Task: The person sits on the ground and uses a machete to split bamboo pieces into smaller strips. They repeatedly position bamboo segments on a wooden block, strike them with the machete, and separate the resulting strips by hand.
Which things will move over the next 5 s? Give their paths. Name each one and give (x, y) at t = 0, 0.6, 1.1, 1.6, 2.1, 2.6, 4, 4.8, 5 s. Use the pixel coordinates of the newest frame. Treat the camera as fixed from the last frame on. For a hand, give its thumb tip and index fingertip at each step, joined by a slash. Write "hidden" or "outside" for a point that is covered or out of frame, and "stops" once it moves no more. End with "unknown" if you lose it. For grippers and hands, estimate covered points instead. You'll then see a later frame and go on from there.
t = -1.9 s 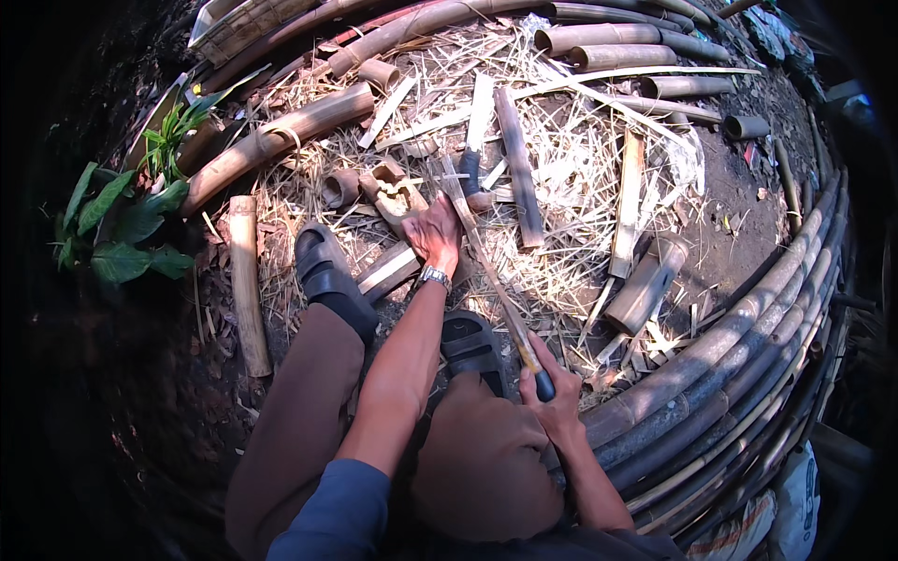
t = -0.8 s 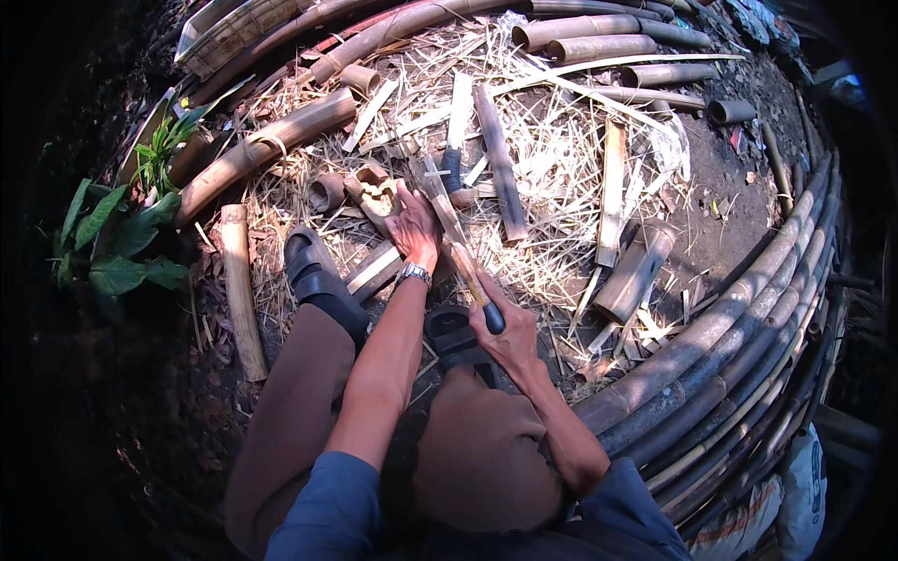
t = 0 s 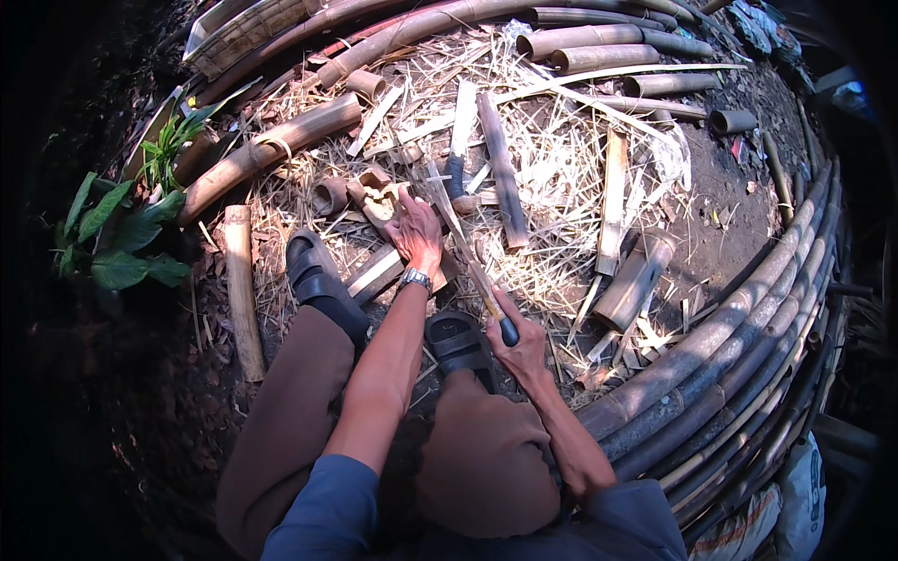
hand saw with wooden handle: (460, 241) (559, 215) (550, 207) stops
wide dark bamboo slat: (383, 269) (389, 257) (376, 271) (320, 237) (301, 250) (294, 255) stops
narrow dark bamboo slat: (502, 168) (502, 168) (482, 161) (495, 164) (377, 269) (345, 282) (372, 267) stops
thin pale bamboo strip: (379, 269) (384, 254) (376, 264) (320, 231) (295, 252) (351, 273) (376, 260) (365, 258) (365, 262)
left hand: (415, 202)/(397, 187) (332, 153)/(322, 140) (356, 283)/(350, 244) (327, 261)/(305, 221) (299, 260)/(290, 240) (340, 296)/(320, 279) (314, 292)/(299, 292) (423, 236)/(414, 200) (429, 236)/(425, 202)
right hand: (492, 329)/(500, 296) (544, 287)/(560, 259) (504, 225)/(517, 222) (595, 224)/(587, 223) (453, 224)/(456, 220) (425, 260)/(391, 251) (446, 232)/(453, 233) (428, 230)/(442, 232) (468, 243)/(477, 232)

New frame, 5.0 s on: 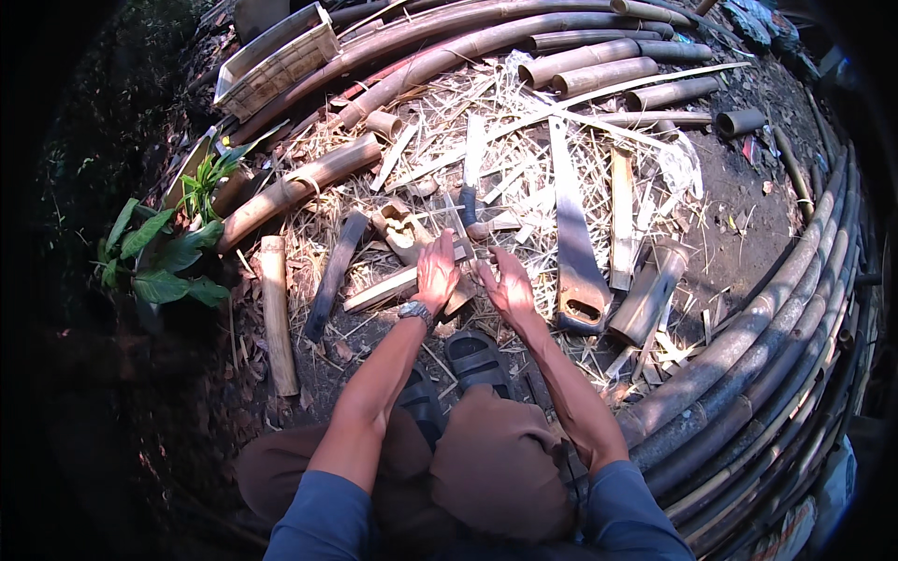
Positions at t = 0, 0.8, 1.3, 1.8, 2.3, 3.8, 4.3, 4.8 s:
hand saw with wooden handle: (574, 236) (586, 274) (482, 286) (478, 289) (486, 307) (469, 240) (467, 278) (496, 319)
narrow dark bamboo slat: (400, 288) (404, 279) (400, 279) (400, 275) (401, 272) (412, 269) (394, 276) (401, 273)
thin pale bamboo strip: (397, 283) (403, 275) (400, 275) (398, 272) (399, 269) (411, 265) (392, 272) (401, 270)
left hand: (456, 260)/(451, 228) (472, 253)/(456, 233) (462, 241)/(455, 240) (454, 240)/(451, 237) (451, 238)/(448, 236) (459, 235)/(456, 229) (453, 238)/(448, 230) (452, 238)/(447, 233)
right hand: (490, 265)/(499, 255) (574, 329)/(583, 329) (499, 347)/(514, 316) (500, 368)/(508, 335) (502, 388)/(513, 351) (485, 311)/(494, 279) (497, 358)/(507, 322) (511, 389)/(521, 352)

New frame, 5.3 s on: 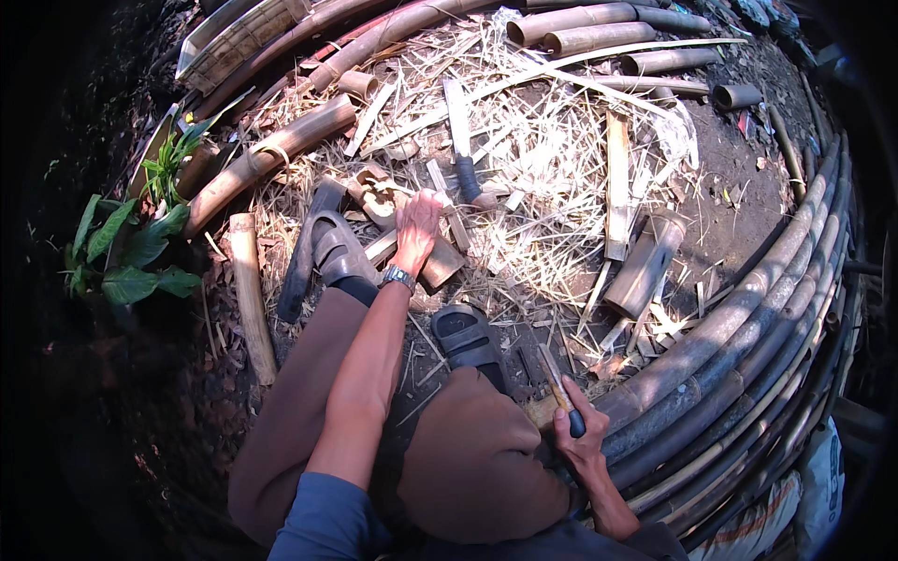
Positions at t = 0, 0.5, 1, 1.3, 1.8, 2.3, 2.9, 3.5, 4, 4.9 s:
hand saw with wooden handle: (547, 365) (551, 252) (522, 226) stops
machete with dark handle: (462, 143) (462, 143) (462, 143) (462, 143) (462, 143) (462, 143) (462, 143) (454, 144) (466, 239) (514, 233)
narrow dark bamboo slat: (383, 248) (357, 230) (281, 246) (285, 273) (263, 297) stops
dark bamboo slat with pale inner face: (617, 184) (617, 184) (619, 187) (619, 180) (578, 185) (470, 116) (405, 203) (276, 225) (274, 234) (357, 313)
thin pale bamboo strip: (380, 244) (352, 227) (297, 215) (295, 252) (295, 312) stops
thin brown bamboo splinter: hidden hidden hidden hidden (567, 187) (471, 128) (459, 173) (541, 174) stops
left hand: (435, 206)/(431, 199) (448, 152)/(423, 120) (314, 219)/(305, 190) (341, 238)/(329, 208) (382, 225)/(377, 207) (379, 177)/(343, 147) (377, 242)/(298, 169) (279, 227)/(270, 216) (257, 220)/(253, 206) (397, 271)/(387, 236)
right hand: (553, 406)/(564, 373) (545, 344)/(562, 309) (589, 265)/(598, 254) (611, 242)/(618, 233) (599, 272)/(588, 253) (530, 251)/(516, 225) (521, 221)/(505, 205) (459, 190)/(468, 154) (494, 309)/(502, 276) (532, 268)/(540, 254)

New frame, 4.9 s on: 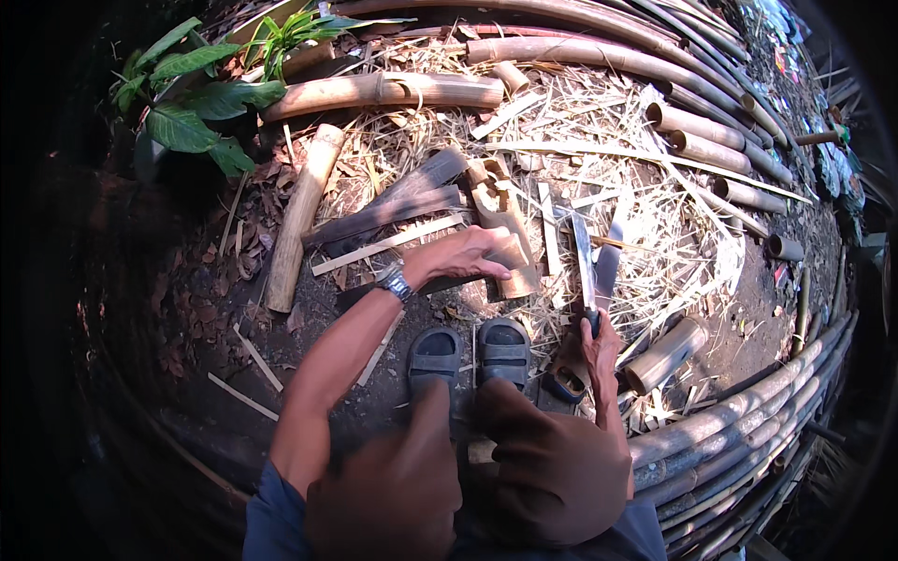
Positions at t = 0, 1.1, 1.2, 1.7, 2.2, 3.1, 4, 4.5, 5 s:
dark bamboo slat with pale inner face: (428, 282) (463, 257) stops
silver metal wristwatch: hidden hidden (408, 289) (395, 292) (393, 293) (474, 294) (458, 286) (451, 298) (482, 306)
left hand: (507, 267)/(503, 230) (442, 182)/(450, 179) (451, 183)/(456, 178) (425, 187)/(434, 183) (433, 204)/(434, 200) (510, 283)/(505, 282) (481, 263)/(483, 254) (480, 277)/(486, 271) (482, 328)/(487, 326)
right hand: (591, 317)/(600, 309) (433, 305)/(436, 309) (427, 302)/(431, 310) (424, 311)/(428, 289) (398, 320)/(411, 290) (489, 294)/(494, 289) (476, 302)/(480, 291) (471, 306)/(463, 287) (481, 305)/(484, 307)

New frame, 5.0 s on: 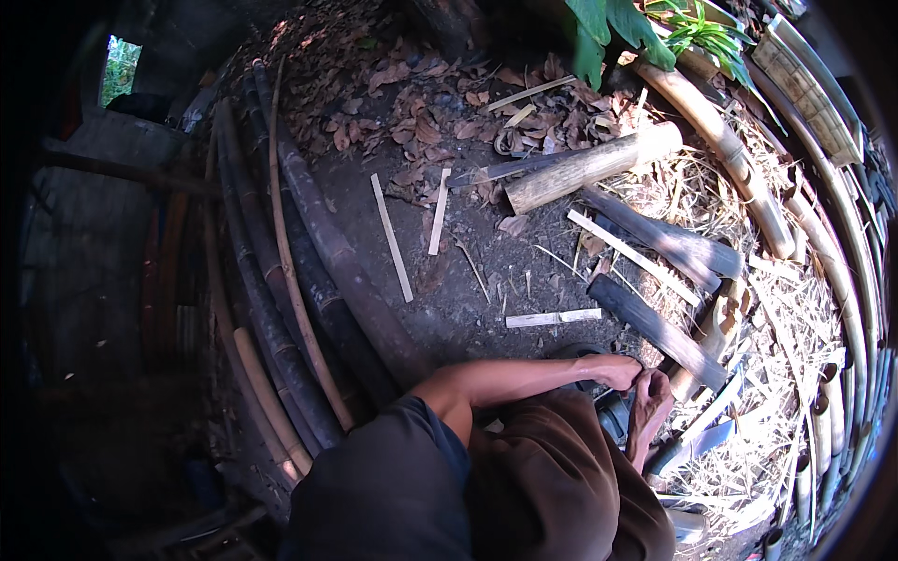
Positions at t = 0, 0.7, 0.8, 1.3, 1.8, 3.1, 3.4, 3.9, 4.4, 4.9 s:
silver metal wristwatch: (644, 373) (644, 387) (644, 389) (632, 358) (490, 293) (309, 326) (311, 371) (323, 387) hidden hidden
left hand: (626, 386)/(627, 387) (645, 408)/(647, 408) (641, 407)/(643, 405) (638, 383)/(648, 342) (498, 302)/(491, 285) (317, 326)/(314, 323) (311, 367)/(310, 367) (326, 387)/(321, 385) (359, 392)/(357, 390) (292, 314)/(291, 313)
right hand: (650, 374)/(647, 376) (675, 376)/(641, 362) (671, 375)/(638, 363) (660, 359)/(660, 340) (649, 393)/(655, 377) (649, 408)/(651, 397) (653, 413)/(657, 403) (656, 436)/(660, 428) (655, 452)/(659, 445) (664, 416)/(662, 409)

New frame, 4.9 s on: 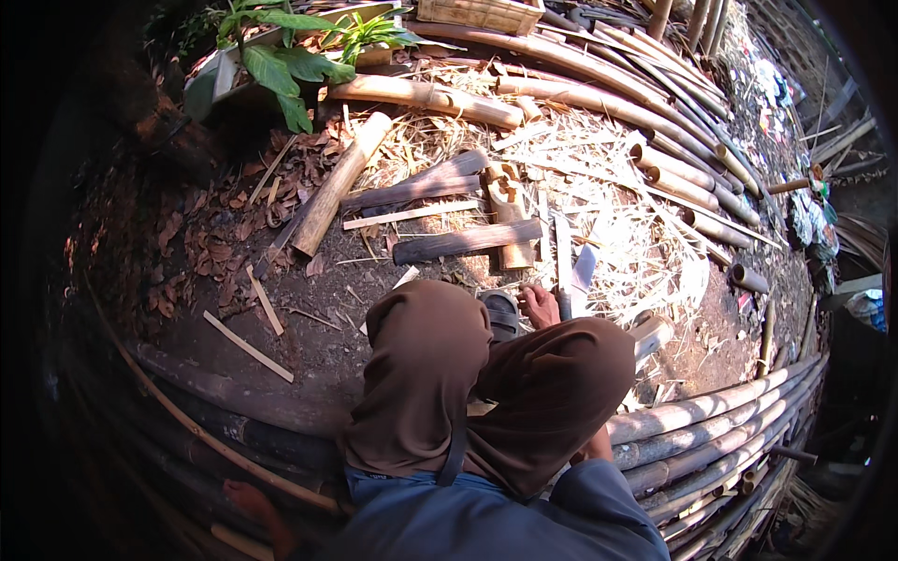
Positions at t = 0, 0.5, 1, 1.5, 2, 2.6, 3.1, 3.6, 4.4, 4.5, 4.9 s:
hand saw with wooden handle: (582, 273) (582, 273) (582, 273) (582, 273) (582, 273) (582, 273) (582, 273) (582, 273) (582, 273) (582, 273) (557, 304)
dark bamboo slat with pale inner face: (467, 241) (467, 241) (455, 254) (434, 263) (437, 256) (451, 261) (436, 256) (454, 245) (442, 246) stops
thin pale bamboo strip: (410, 213) (410, 213) (391, 222) (434, 234) (428, 253) (450, 253) (440, 244) (465, 234) (452, 238) stops
left hand: (229, 480)/(229, 481) (388, 289)/(387, 280) (389, 263)/(384, 256) (383, 273)/(375, 266) (388, 261)/(380, 265) (379, 261)/(371, 267) (362, 257)/(354, 258) (456, 168)/(454, 162) (510, 245)/(507, 213) stops
right hand: (526, 290)/(521, 289) (549, 253)/(548, 253) (439, 219)/(433, 207) (495, 233)/(488, 214) (481, 245)/(476, 233) (542, 225)/(545, 231) (511, 223)/(514, 234) (518, 221)/(517, 232) (545, 317)/(560, 307) (547, 316)/(561, 307) (528, 372)/(532, 361)

